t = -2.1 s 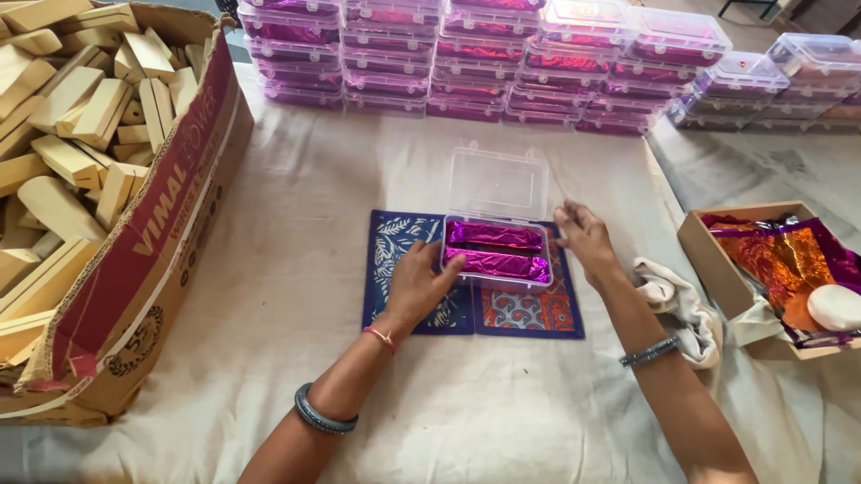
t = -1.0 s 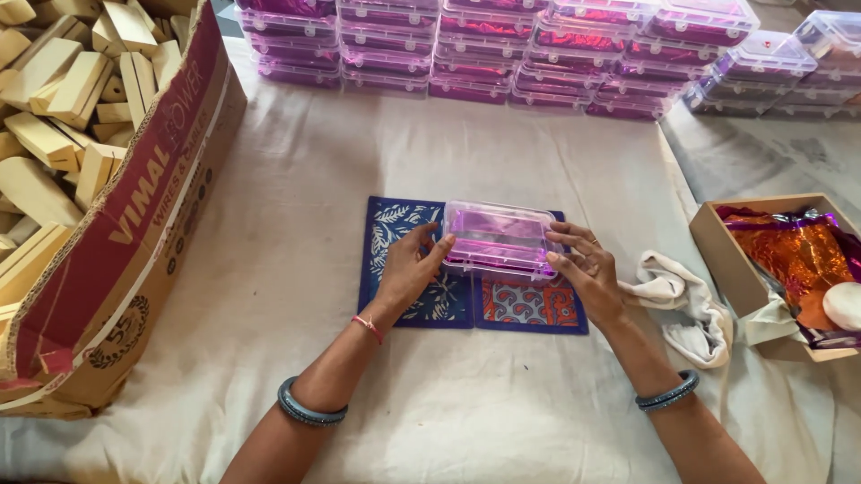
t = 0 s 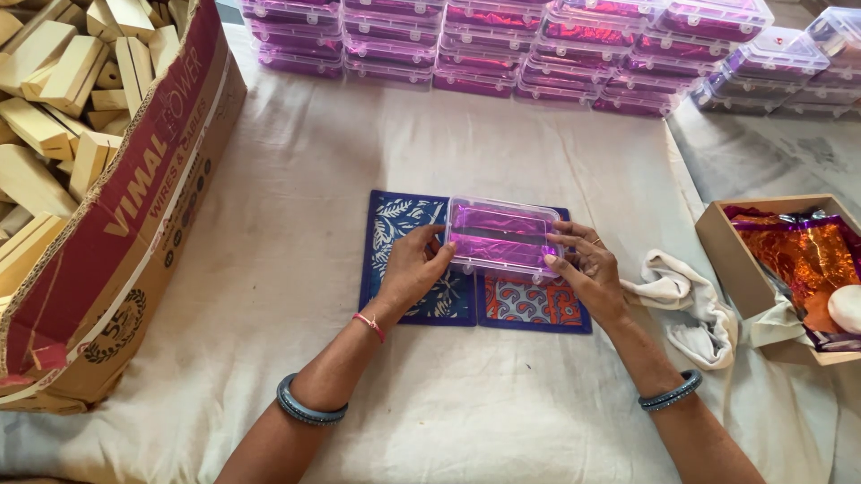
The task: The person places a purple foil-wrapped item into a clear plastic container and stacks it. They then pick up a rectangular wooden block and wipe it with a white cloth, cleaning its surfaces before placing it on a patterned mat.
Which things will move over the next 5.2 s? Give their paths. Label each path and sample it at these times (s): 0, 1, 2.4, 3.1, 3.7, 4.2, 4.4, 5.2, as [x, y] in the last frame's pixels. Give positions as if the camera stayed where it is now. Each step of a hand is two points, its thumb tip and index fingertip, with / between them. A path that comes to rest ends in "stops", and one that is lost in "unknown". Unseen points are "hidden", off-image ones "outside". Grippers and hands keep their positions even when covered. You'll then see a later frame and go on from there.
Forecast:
clear plastic container with purple foil-wrapped items: [503, 238] [504, 238] [499, 233] [503, 229] [666, 28] outside outside outside
left hand: [454, 244]/[444, 229] [455, 244]/[442, 229] [438, 226]/[428, 214] [436, 222]/[432, 212] [448, 247]/[445, 235] [440, 261]/[440, 250] stops
right hand: [549, 258]/[547, 237] [552, 249]/[560, 246] [563, 245]/[548, 243] [551, 247]/[540, 242] [712, 73]/[703, 74] outside outside outside

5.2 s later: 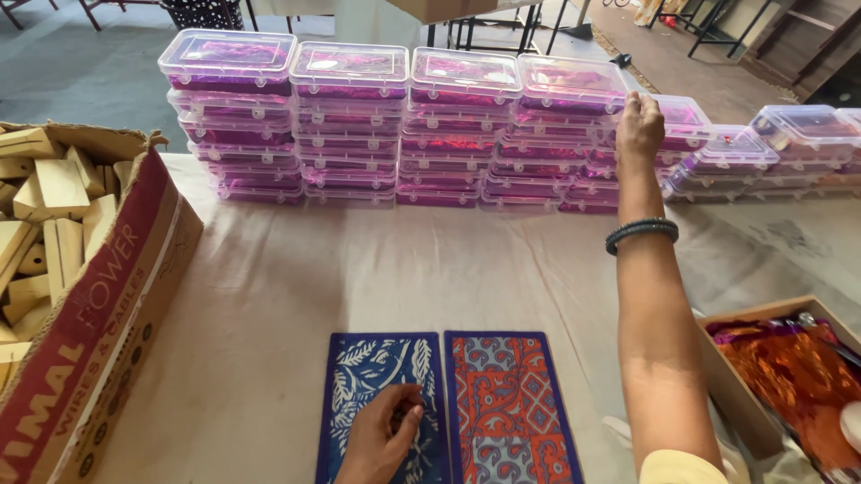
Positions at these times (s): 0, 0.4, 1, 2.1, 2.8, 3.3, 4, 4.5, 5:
clear plastic container with purple foil-wrapped items: [572, 85] [560, 97] [560, 97] [560, 97] [560, 97] hidden hidden hidden hidden
rectangular wooden block: hidden hidden hidden hidden outside [436, 376] [479, 393] [478, 396] [481, 374]
white cloth: [619, 433] [619, 433] [684, 463] [593, 376] [589, 378] [595, 392] [514, 404] [504, 393] [468, 415]
left hand: [417, 408]/[416, 391] [428, 402]/[424, 382] outside outside outside [422, 397]/[411, 373] [478, 420]/[462, 396] [474, 426]/[466, 381] [461, 416]/[456, 394]
right hand: [636, 94]/[631, 100] [634, 310]/[639, 288] [695, 455]/[683, 432] [589, 377]/[598, 359] [581, 397]/[588, 363] [591, 390]/[591, 376] [512, 390]/[508, 368] [501, 378]/[495, 365] [467, 419]/[458, 402]

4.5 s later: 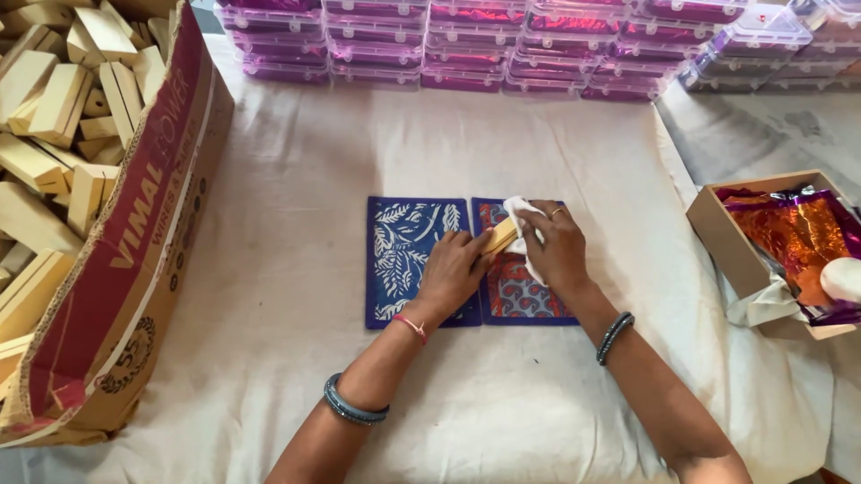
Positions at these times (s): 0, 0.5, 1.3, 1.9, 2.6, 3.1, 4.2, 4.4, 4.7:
rectangular wooden block: [499, 238] [501, 226] [496, 241] [493, 233] [483, 233] [488, 228] [474, 230] [474, 229] [482, 228]
white cloth: [523, 231] [492, 245] [528, 234] [523, 235] [509, 246] [520, 242] [492, 252] [494, 251] [508, 257]
left hand: [495, 262]/[489, 227] [482, 260]/[478, 243] [478, 261]/[487, 230] [478, 255]/[480, 223] [480, 253]/[475, 223] [493, 251]/[467, 245] [486, 247]/[474, 223] [487, 250]/[477, 229] [486, 242]/[474, 219]
right hand: [521, 224]/[515, 214] [490, 253]/[483, 240] [527, 224]/[524, 213] [520, 224]/[516, 213] [505, 235]/[501, 219] [519, 225]/[516, 212] [491, 244]/[486, 222] [484, 242]/[485, 222] [517, 219]/[515, 207]

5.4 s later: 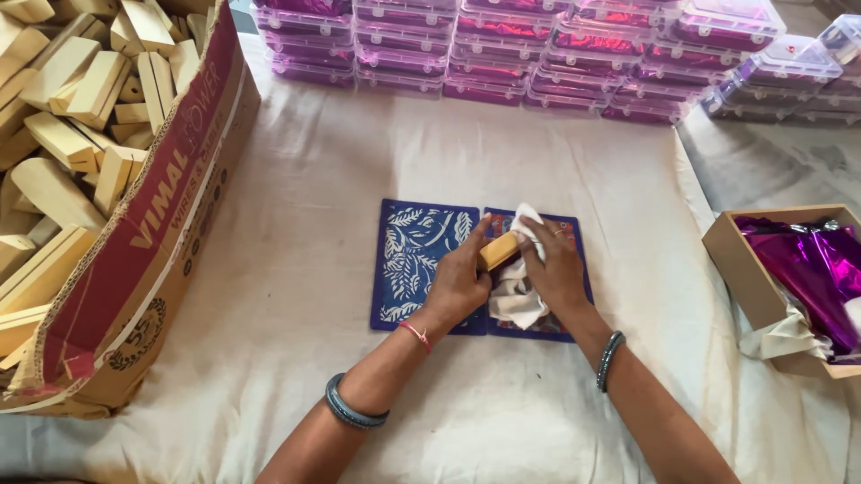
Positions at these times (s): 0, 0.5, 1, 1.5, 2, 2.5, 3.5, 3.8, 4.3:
rectangular wooden block: [499, 250] [504, 244] [494, 248] [494, 239] [495, 227] [512, 270] [458, 234] [470, 254] [469, 266]
white cloth: [521, 272] [523, 280] [515, 266] [517, 265] [486, 278] [535, 268] [479, 281] [494, 251] [493, 258]
left hand: [486, 273]/[487, 211] [497, 253]/[502, 235] [484, 239]/[505, 240] [474, 229]/[498, 240] [472, 228]/[498, 242] [506, 248]/[521, 260] [451, 220]/[461, 204] [462, 221]/[485, 213] [469, 225]/[498, 234]
right hand: [519, 240]/[520, 222] [540, 227]/[531, 220] [525, 245]/[519, 216] [519, 267]/[511, 247] [494, 290]/[482, 280] [531, 236]/[531, 231] [478, 293]/[478, 278] [489, 262]/[489, 236] [495, 274]/[476, 258]

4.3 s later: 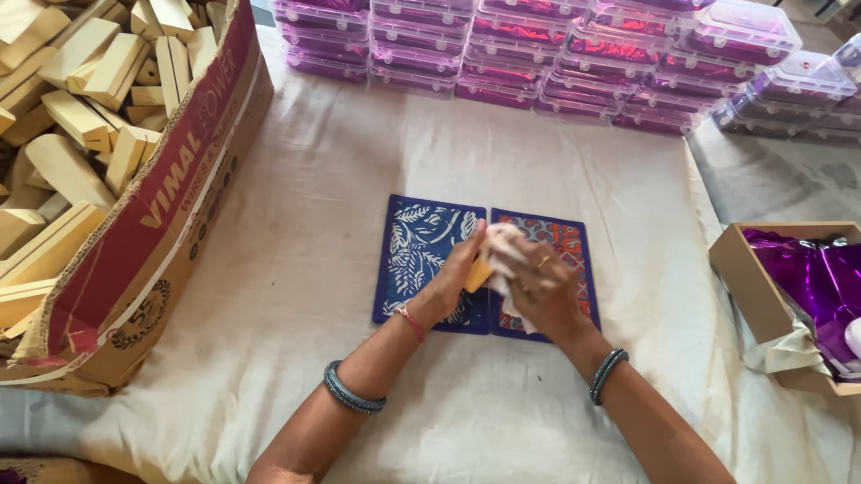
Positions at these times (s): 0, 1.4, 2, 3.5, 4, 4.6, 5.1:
rectangular wooden block: [479, 266] [468, 240] [486, 269] [479, 260] [492, 264] [497, 264] [487, 250]
white cloth: [504, 258] [481, 284] [520, 259] [510, 260] [541, 250] [539, 276] [521, 253]
left hand: [482, 224]/[510, 235] [462, 224]/[452, 206] [487, 233]/[508, 245] [471, 223]/[496, 232] [501, 240]/[510, 245] [512, 254]/[512, 243] [482, 232]/[480, 209]
right hand: [506, 275]/[488, 257] [492, 295]/[484, 288] [517, 271]/[513, 252] [515, 277]/[515, 248] [532, 258]/[534, 233] [535, 260]/[538, 242] [495, 288]/[502, 250]

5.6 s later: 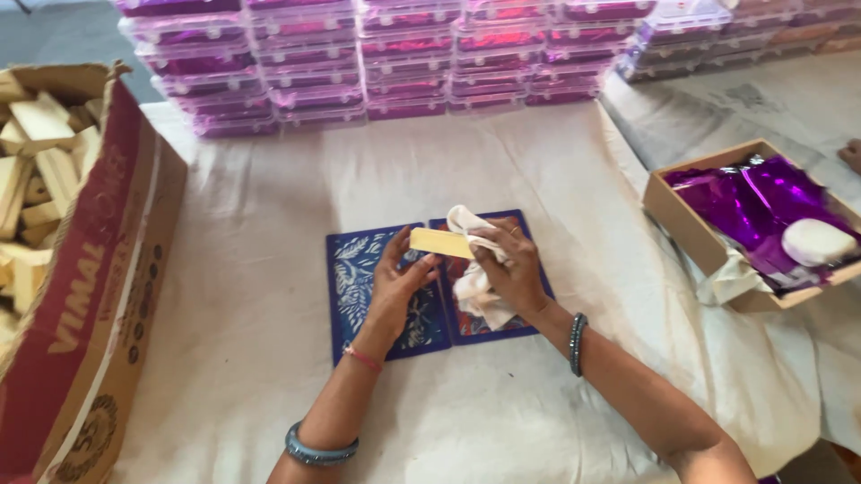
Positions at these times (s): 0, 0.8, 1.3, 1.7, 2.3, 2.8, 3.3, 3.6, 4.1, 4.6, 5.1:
rectangular wooden block: [443, 243] [444, 253] [438, 255] [444, 248] [427, 251] [430, 250] [433, 248] [439, 243] [443, 241] [439, 261] [443, 259]
white cloth: [478, 272] [423, 265] [476, 277] [425, 260] [479, 288] [429, 265] [470, 240] [436, 264] [503, 226] [462, 241] [482, 239]
left hand: [428, 259]/[414, 234] [431, 273]/[421, 252] [436, 274]/[419, 240] [430, 273]/[422, 255] [430, 259]/[416, 243] [438, 280]/[434, 255] [432, 264]/[427, 248] [418, 252]/[424, 246] [421, 271]/[425, 236] [435, 280]/[422, 262] [429, 278]/[419, 260]
right hand: [475, 247]/[473, 233] [436, 293]/[414, 274] [473, 255]/[466, 233] [438, 292]/[415, 270] [482, 333]/[467, 283] [442, 290]/[427, 268] [471, 245]/[472, 226] [443, 288]/[431, 258] [492, 233]/[496, 214] [467, 261]/[466, 230] [486, 260]/[476, 239]

